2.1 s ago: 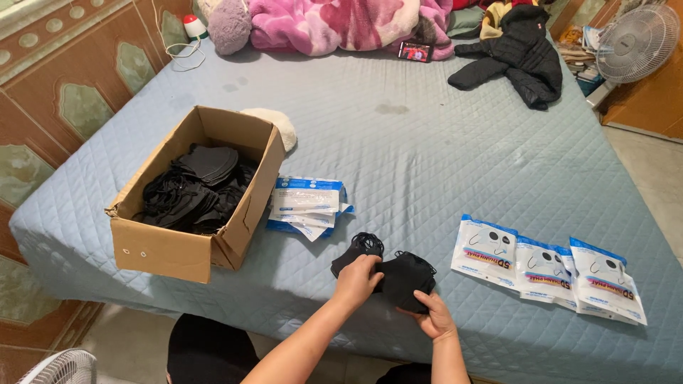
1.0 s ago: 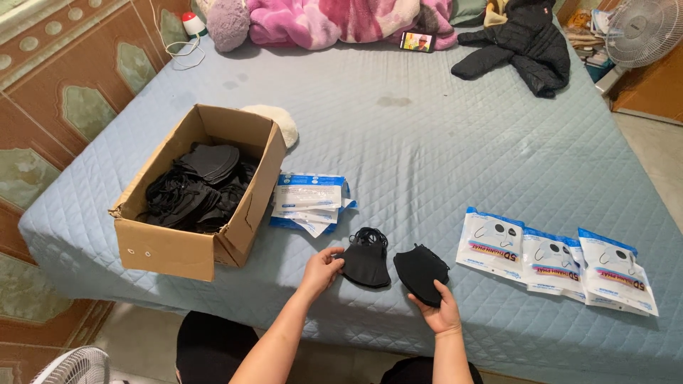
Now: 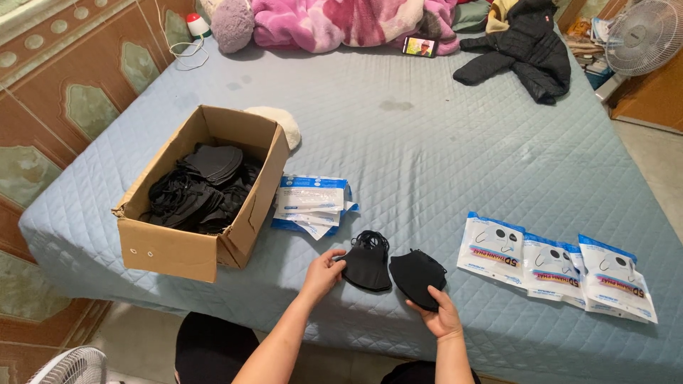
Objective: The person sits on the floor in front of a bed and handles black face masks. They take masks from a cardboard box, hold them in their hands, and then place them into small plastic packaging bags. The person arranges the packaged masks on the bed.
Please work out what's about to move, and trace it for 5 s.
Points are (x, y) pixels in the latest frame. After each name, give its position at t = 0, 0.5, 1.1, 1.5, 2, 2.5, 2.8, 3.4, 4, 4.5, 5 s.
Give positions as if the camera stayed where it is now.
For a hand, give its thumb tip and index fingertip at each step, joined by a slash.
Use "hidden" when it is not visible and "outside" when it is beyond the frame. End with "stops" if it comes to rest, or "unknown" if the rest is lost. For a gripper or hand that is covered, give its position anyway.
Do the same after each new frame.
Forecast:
black face mask: hidden hidden (410, 280) (385, 260) (367, 267) stops
left hand: (344, 262)/(348, 254) (385, 271)/(381, 251) (381, 273)/(382, 274) (355, 255)/(354, 252) (339, 263)/(343, 257) stops

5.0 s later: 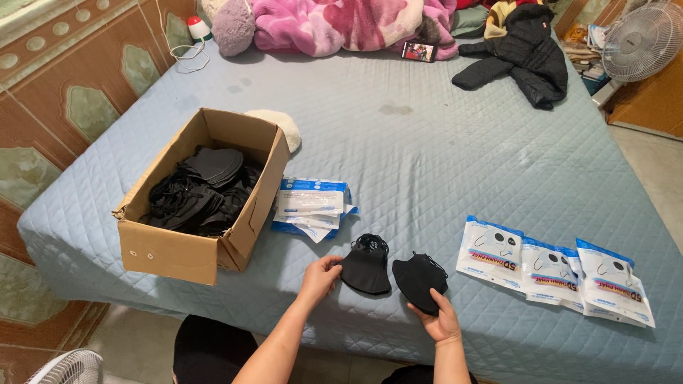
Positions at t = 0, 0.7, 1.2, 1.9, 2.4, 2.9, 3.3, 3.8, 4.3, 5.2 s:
black face mask: hidden hidden hidden hidden hidden hidden hidden (412, 285) (391, 262) (363, 269)
left hand: (339, 267)/(343, 260) (340, 266)/(344, 260) (340, 267)/(344, 260) (340, 266)/(344, 260) (340, 266)/(341, 254) (392, 274)/(386, 253) (388, 277)/(387, 262) (386, 276)/(385, 271) (363, 254)/(361, 254) (341, 265)/(344, 260)

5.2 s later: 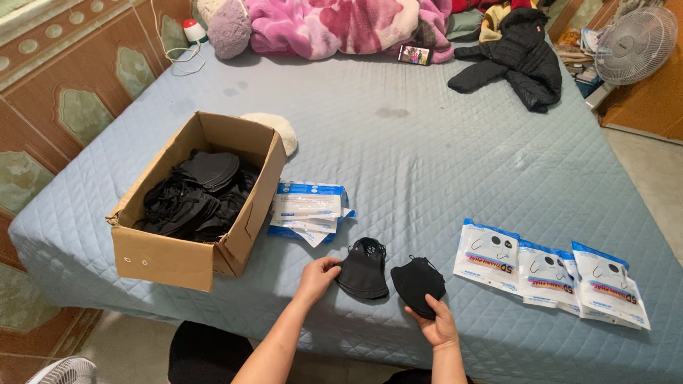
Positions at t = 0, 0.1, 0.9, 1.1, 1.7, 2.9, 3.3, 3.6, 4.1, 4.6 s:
black face mask: hidden hidden hidden hidden hidden hidden hidden (403, 285) (362, 271) (364, 275)
left hand: (339, 269)/(342, 263) (339, 268)/(342, 264) (340, 270)/(342, 264) (339, 269)/(342, 264) (340, 269)/(342, 264) (363, 268)/(364, 260) (387, 283)/(385, 267) (380, 277)/(380, 276) (342, 267)/(343, 259) (342, 271)/(346, 266)
right hand: (426, 296)/(425, 285) (426, 295)/(422, 286) (430, 292)/(422, 284) (428, 293)/(420, 285) (426, 293)/(419, 287) (416, 298)/(412, 285) (415, 295)/(412, 283) (416, 295)/(409, 287) (426, 294)/(425, 283) (425, 295)/(422, 287)

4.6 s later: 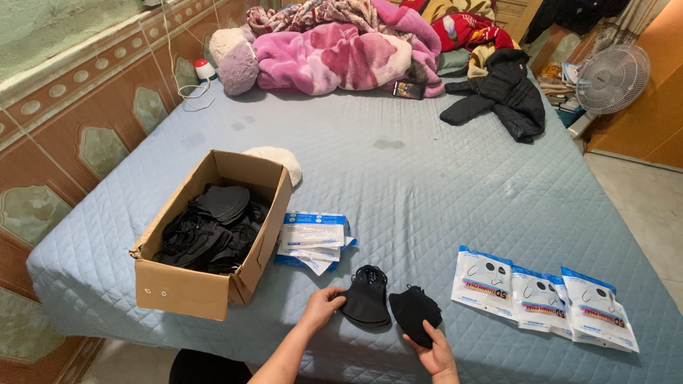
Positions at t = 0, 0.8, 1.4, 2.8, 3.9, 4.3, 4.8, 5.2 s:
black face mask: hidden hidden hidden hidden (381, 292) (365, 297) stops
left hand: (344, 298)/(348, 294) (344, 297)/(348, 292) (344, 296)/(347, 291) (368, 296)/(368, 285) (361, 285)/(362, 282) (341, 295)/(344, 287) stops

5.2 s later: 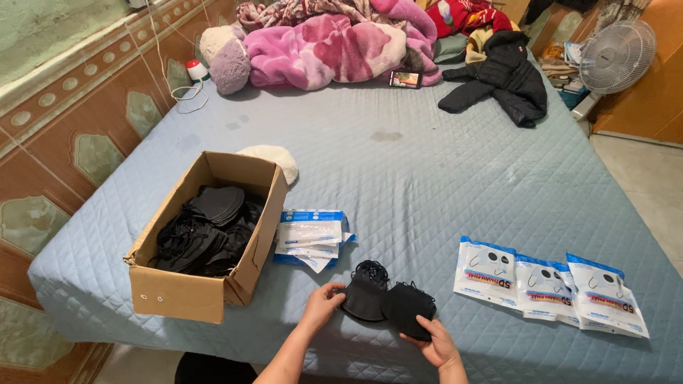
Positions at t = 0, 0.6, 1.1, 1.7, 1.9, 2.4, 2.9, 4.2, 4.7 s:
black face mask: hidden hidden hidden hidden hidden hidden hidden (380, 296) (363, 299)
left hand: (344, 293)/(346, 286) (344, 294)/(346, 287) (344, 293)/(345, 287) (343, 293)/(345, 287) (343, 293)/(345, 287) (343, 294)/(346, 286) (343, 293)/(346, 287) (362, 287)/(361, 283) (342, 293)/(342, 288)

